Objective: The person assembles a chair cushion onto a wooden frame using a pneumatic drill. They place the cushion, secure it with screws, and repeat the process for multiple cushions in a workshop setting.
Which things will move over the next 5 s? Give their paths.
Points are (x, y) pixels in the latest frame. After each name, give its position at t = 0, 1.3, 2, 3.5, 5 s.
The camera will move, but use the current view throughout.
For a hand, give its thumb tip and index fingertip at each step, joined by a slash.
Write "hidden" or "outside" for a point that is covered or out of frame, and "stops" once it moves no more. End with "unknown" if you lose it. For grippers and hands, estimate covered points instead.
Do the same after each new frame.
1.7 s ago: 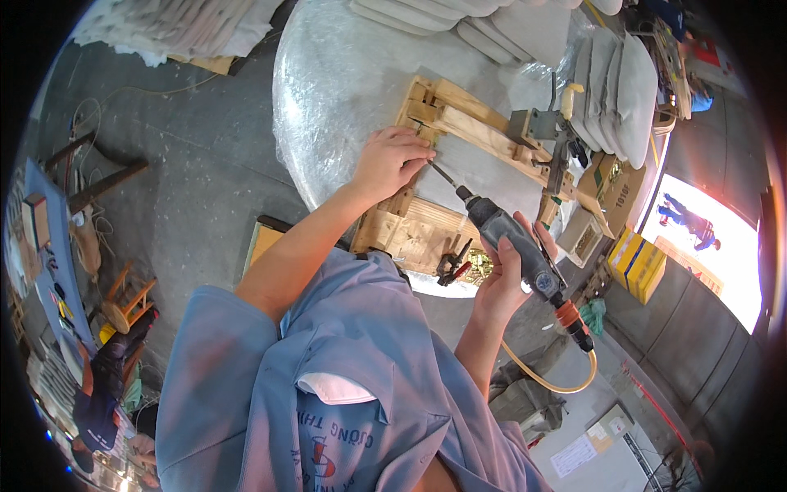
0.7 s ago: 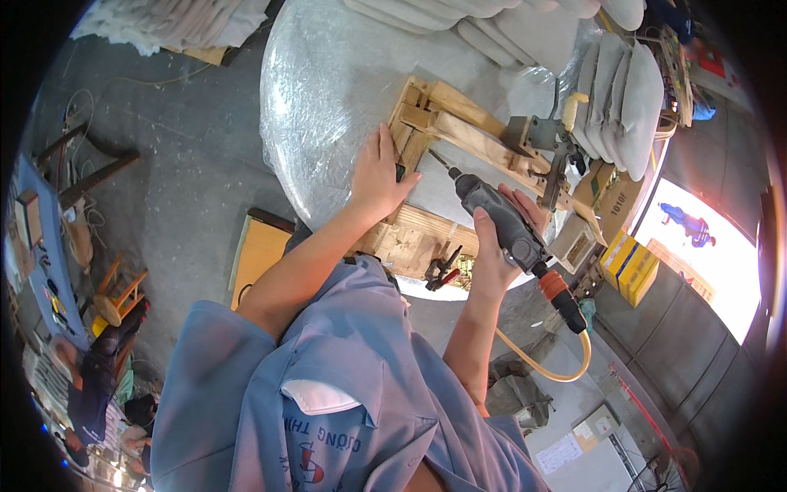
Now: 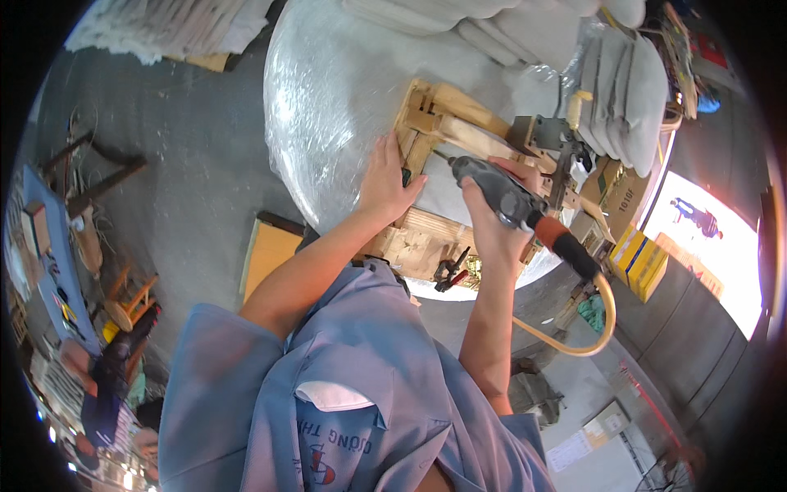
pneumatic drill: (510, 200) (505, 320) (549, 255) hidden (556, 243)
wooden guide bar: (480, 140) (480, 140) (480, 140) (480, 140) (509, 144)
large toggle clamp with yellow handle: (563, 139) (563, 139) (563, 139) (526, 111) (565, 136)
left hand: (424, 177)/(388, 130) (412, 168)/(390, 123) (401, 147)/(357, 125) (413, 160)/(377, 146) (465, 157)/(486, 119)
right hand: (469, 180)/(497, 163) (504, 321)/(499, 303) (542, 254)/(539, 243) (546, 39)/(544, 50) (442, 325)/(433, 328)

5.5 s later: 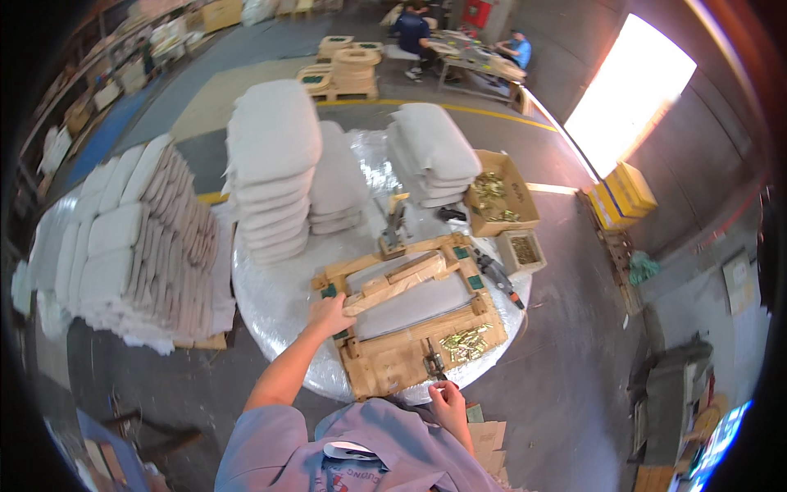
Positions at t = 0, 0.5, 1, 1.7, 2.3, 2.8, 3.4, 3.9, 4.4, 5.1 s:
wooden guide bar: (393, 283) (292, 327) (295, 331) (294, 322) (294, 335) stops
gray seat cushion: (416, 305) (416, 305) (416, 305) (411, 305) (412, 280) (410, 292) (524, 156) (444, 148) (445, 134) (437, 138)
left hand: (353, 320)/(344, 302) (308, 376)/(304, 379) (300, 325)/(276, 318) (308, 320)/(281, 309) (334, 313)/(310, 291) (369, 308)/(364, 295) (485, 222)/(474, 210) (441, 162)/(432, 172) (438, 150)/(433, 160) (446, 172)/(436, 180)
right hand: (433, 388)/(434, 390) (411, 330)/(414, 326) (408, 343)/(415, 330) (429, 313)/(427, 324) (424, 311)/(421, 301) (415, 365)/(403, 362) (541, 235)/(538, 228) (471, 163)/(475, 173) (479, 152)/(476, 156) (478, 180)/(475, 185)

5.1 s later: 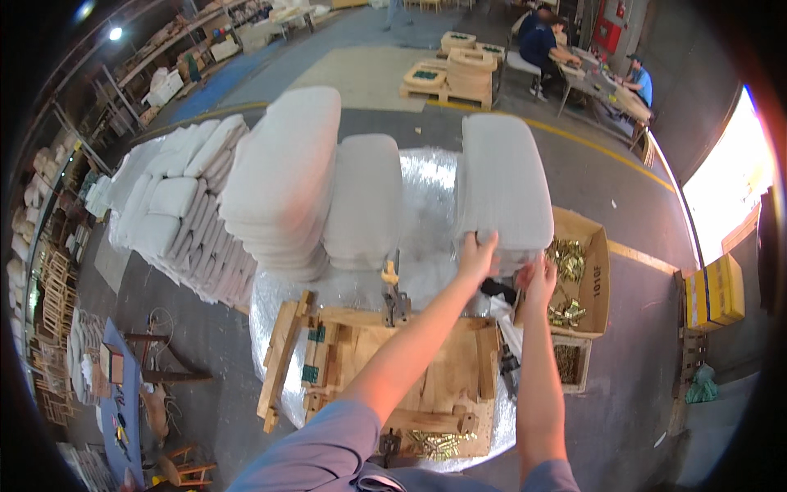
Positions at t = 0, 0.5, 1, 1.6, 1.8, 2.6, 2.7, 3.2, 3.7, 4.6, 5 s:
gray seat cushion: (365, 194) (365, 194) (365, 194) (372, 187) (375, 186) (351, 437) (317, 463) (364, 429) (426, 402) (401, 364) (401, 365)
left hand: (497, 237)/(487, 240) (307, 295)/(313, 301) (368, 239)/(366, 245) (379, 211)/(381, 212) (374, 206)/(380, 209) (284, 440)/(291, 417) (280, 448)/(281, 435) (300, 405)/(307, 400) (366, 364)/(361, 353) (327, 374)/(316, 349) (443, 373)/(429, 349)
right hand: (540, 257)/(536, 261) (420, 447)/(419, 446) (435, 442)/(433, 439) (429, 450)/(428, 446) (424, 453)/(424, 449) (463, 447)/(433, 416) (466, 439)/(438, 405) (510, 446)/(491, 419) (513, 431)/(506, 417) (483, 372)/(486, 376) (497, 342)/(510, 349)

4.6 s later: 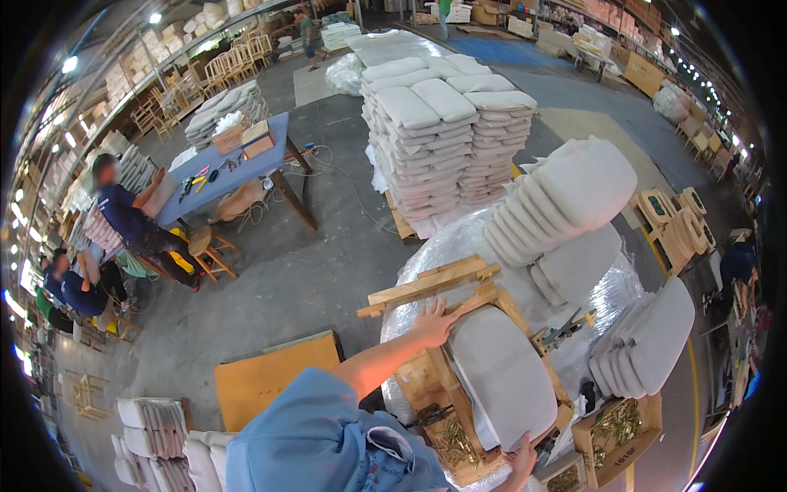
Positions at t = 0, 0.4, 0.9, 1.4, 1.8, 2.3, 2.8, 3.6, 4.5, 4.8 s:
small toggle clamp with red handle: (432, 415) (432, 415) (432, 415) (432, 415) (432, 415) (432, 415) (432, 415) (432, 415) (422, 427) (434, 413)
left hand: (449, 328)/(464, 306) (518, 406)/(531, 383) (539, 411)/(552, 393) (537, 410)/(550, 394) (468, 326)/(470, 299) (493, 317)/(497, 305) (511, 323)/(519, 310) (507, 322)/(514, 312) (511, 316)/(517, 310) (511, 316)/(517, 309)
right hand: (529, 432)/(520, 438) (559, 423)/(554, 436) (557, 429)/(548, 435) (553, 421)/(556, 429) (538, 407)/(558, 415) (538, 409)/(558, 417) (533, 419)/(554, 426) (533, 417)/(554, 424) (405, 441)/(399, 446) (465, 418)/(458, 421)

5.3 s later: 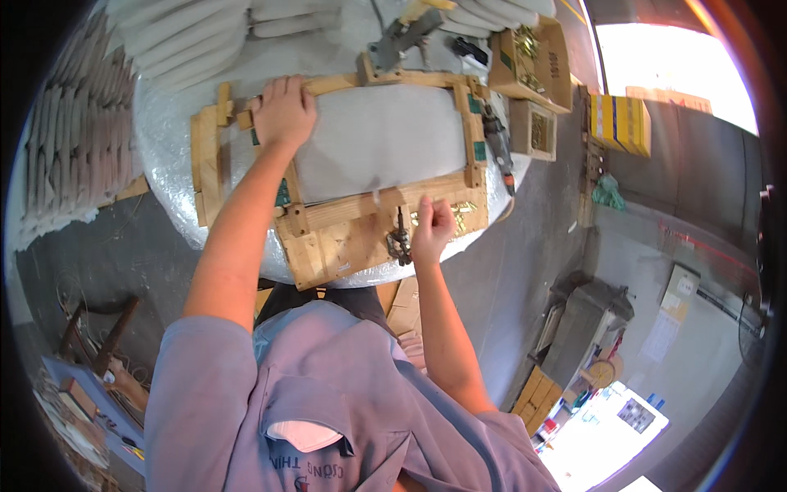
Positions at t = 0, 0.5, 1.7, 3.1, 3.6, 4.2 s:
large toggle clamp with yellow handle: (401, 39) (401, 39) (401, 39) (407, 38) (368, 24) (356, 36)
left hand: (304, 93)/(298, 78) (302, 93)/(296, 78) (321, 114)/(309, 89) (327, 84)/(314, 83) (325, 87)/(318, 77) (233, 228)/(197, 215)
right hand: (426, 198)/(428, 221) (402, 180)/(408, 201) (471, 110)/(470, 117) (432, 40)/(423, 47) outside outside

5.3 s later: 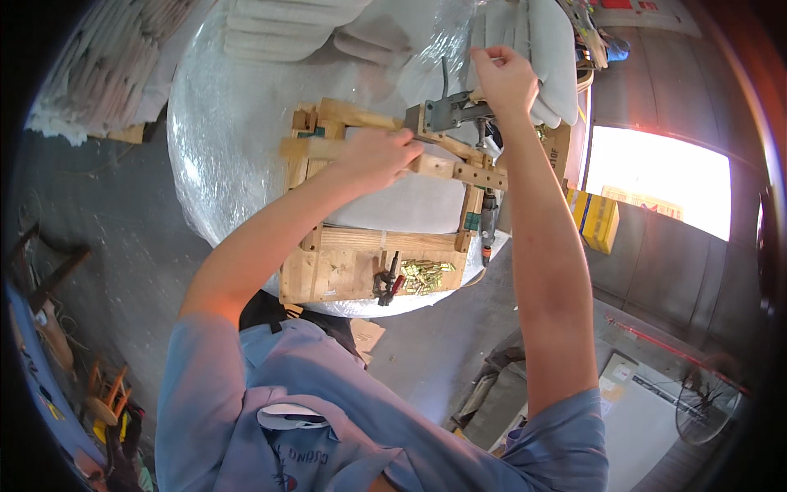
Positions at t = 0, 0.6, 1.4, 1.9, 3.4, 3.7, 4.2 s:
large toggle clamp with yellow handle: (461, 111) (458, 108) (457, 119) (461, 127) (457, 126) (452, 123) (438, 144)
left hand: (397, 173)/(405, 150) (403, 162)/(406, 145) (402, 168)/(410, 151) (398, 170)/(407, 155) (399, 170)/(404, 150) (397, 168)/(403, 148) (398, 164)/(395, 135)
right hand: (474, 51)/(483, 57) (478, 38)/(478, 39) (459, 29)/(460, 42) (453, 39)/(454, 48) (439, 58)/(440, 66) (434, 50)/(439, 62) (470, 76)/(460, 84)

